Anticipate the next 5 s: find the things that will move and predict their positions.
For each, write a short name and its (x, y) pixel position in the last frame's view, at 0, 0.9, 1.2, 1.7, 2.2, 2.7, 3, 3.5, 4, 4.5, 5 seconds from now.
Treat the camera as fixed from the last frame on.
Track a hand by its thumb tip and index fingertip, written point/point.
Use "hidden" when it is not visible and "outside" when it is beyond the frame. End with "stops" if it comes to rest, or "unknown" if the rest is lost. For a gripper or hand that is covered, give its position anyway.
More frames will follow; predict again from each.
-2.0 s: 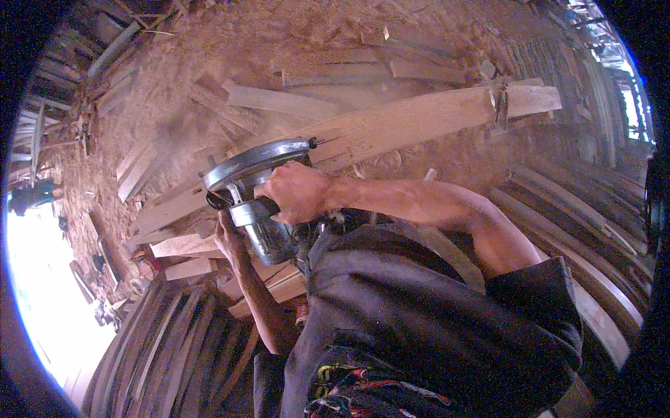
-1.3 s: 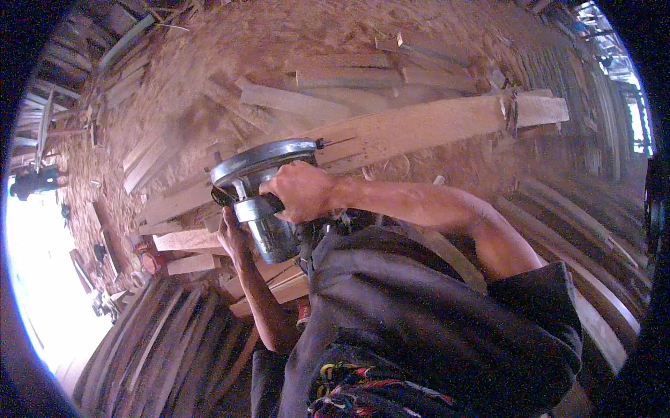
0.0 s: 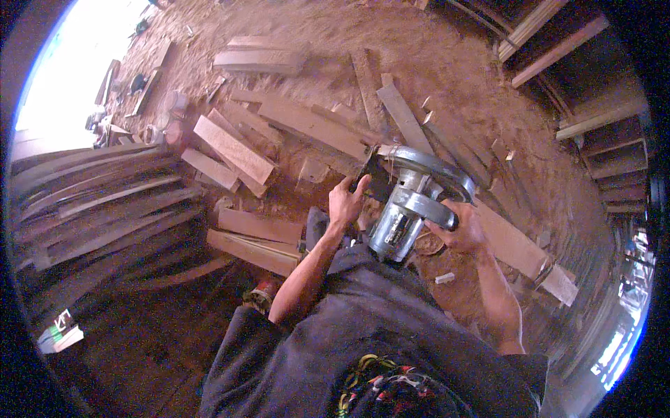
left hand: (368, 177)/(356, 186) (371, 177)/(359, 186) (370, 177)/(357, 184) (372, 177)/(359, 185) (370, 175)/(359, 187) (370, 174)/(359, 187) (368, 173)/(359, 188) (368, 173)/(359, 184) (363, 174)/(356, 181) (357, 168)/(354, 185) (359, 168)/(358, 186)
right hand: (429, 224)/(438, 215) (432, 221)/(442, 215) (433, 219)/(444, 211) (430, 225)/(443, 204) (431, 221)/(441, 209) (433, 221)/(443, 208) (433, 220)/(442, 212) (433, 220)/(439, 211) (432, 222)/(437, 214) (422, 227)/(426, 208) (420, 226)/(421, 207)

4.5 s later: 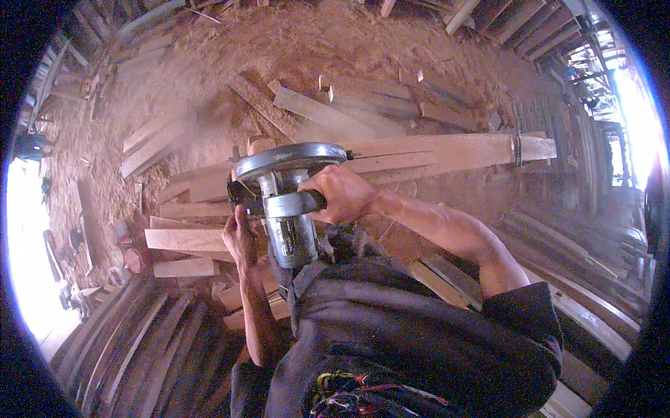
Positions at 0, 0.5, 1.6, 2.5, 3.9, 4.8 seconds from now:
silver circular saw: (287, 194) (284, 196) (289, 195) (286, 196) (279, 202) (273, 198)
left hand: (238, 205)/(250, 217) (237, 205)/(252, 218) (241, 208)/(251, 216) (237, 209)/(246, 215) (229, 211)/(241, 220) (225, 208)/(236, 219)
right hand: (311, 217)/(305, 198) (309, 218)/(299, 200) (312, 216)/(305, 197) (311, 220)/(302, 195) (303, 226)/(292, 204) (296, 224)/(284, 196)

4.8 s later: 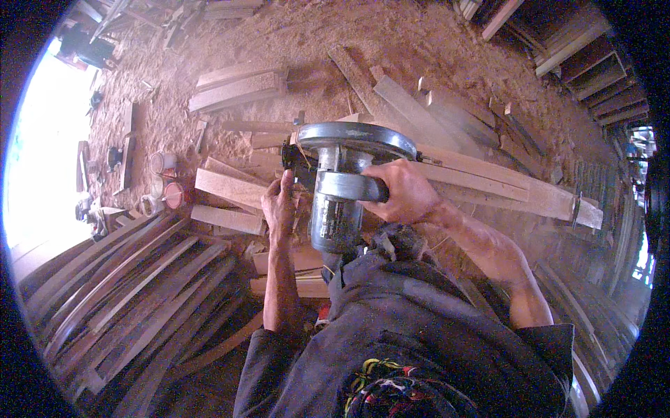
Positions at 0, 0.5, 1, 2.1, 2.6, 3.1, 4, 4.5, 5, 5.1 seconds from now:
silver circular saw: (343, 176) (337, 173) (276, 163) (574, 199) (577, 176) (553, 175) stops
left hand: (289, 170)/(295, 184) (282, 171)/(290, 186) (229, 167)/(239, 180) (566, 251)/(560, 246) (621, 302)/(625, 293) unknown
right hand: (364, 208)/(359, 178) (357, 202)/(355, 179) (292, 188)/(285, 168) (572, 229)/(575, 207) (581, 190)/(581, 176) (558, 185)/(561, 169) (567, 191)/(562, 172) stops

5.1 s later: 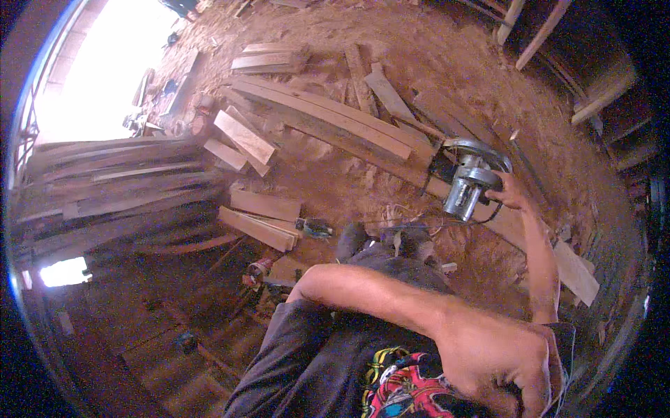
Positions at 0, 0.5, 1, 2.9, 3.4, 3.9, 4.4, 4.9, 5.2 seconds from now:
silver circular saw: (470, 173) (466, 172) (474, 168) (466, 170) (465, 172) (469, 170) (471, 174) (476, 174) (491, 172)
wooden plank with dark knots: (328, 111) (328, 111) (328, 111) (328, 111) (328, 111) (328, 111) (317, 113) (309, 129) (322, 130)
right hand: (485, 195)/(485, 176) (481, 194)/(478, 171) (489, 187)/(489, 162) (477, 192)/(474, 171) (477, 190)/(475, 167) (483, 191)/(482, 167) (486, 196)/(482, 179) (493, 191)/(494, 174) (508, 194)/(514, 175)

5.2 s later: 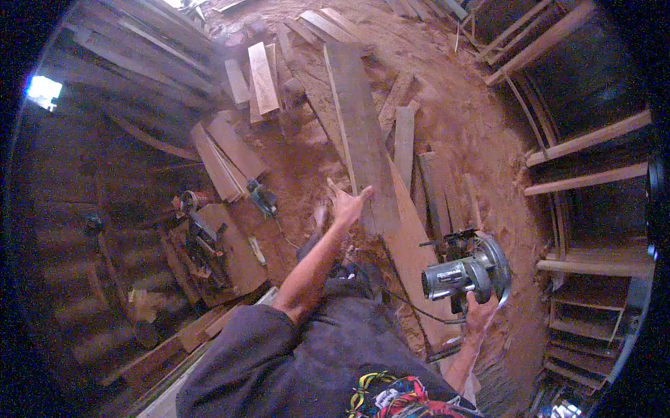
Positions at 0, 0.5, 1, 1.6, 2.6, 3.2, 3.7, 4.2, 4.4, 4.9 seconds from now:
silver circular saw: (469, 270) (470, 280) (468, 286) (468, 292) (446, 257) stops
wooden plank with dark knots: (360, 134) (363, 114) (365, 122) (368, 114) (448, 157) stops
left hand: (372, 194)/(340, 184) (295, 176)/(292, 153) (347, 96)/(327, 80) (357, 64)/(342, 46) (422, 220)/(411, 216) (419, 216)/(408, 206) stops
right hand: (471, 294)/(484, 283) (470, 300)/(482, 294) (470, 307)/(487, 300) (470, 310)/(484, 305) (448, 283)/(458, 275) (447, 278)/(455, 273) (447, 277)/(456, 271) (447, 276)/(455, 272) (445, 278)/(454, 270) (445, 280)/(453, 276)

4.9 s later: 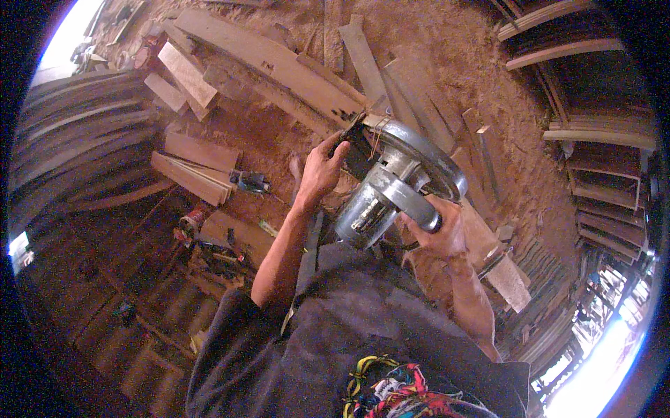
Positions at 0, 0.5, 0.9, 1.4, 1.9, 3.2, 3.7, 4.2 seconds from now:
left hand: (345, 144)/(341, 135) (347, 143)/(342, 134) (347, 143)/(340, 134) (346, 142)/(325, 133) (345, 142)/(321, 132) (343, 137)/(319, 130) stops
right hand: (406, 216)/(417, 206) (405, 222)/(417, 202) (405, 217)/(415, 204) (406, 214)/(415, 201) (405, 218)/(415, 200) (401, 213)/(415, 195) (398, 219)/(408, 192) (398, 215)/(406, 189)

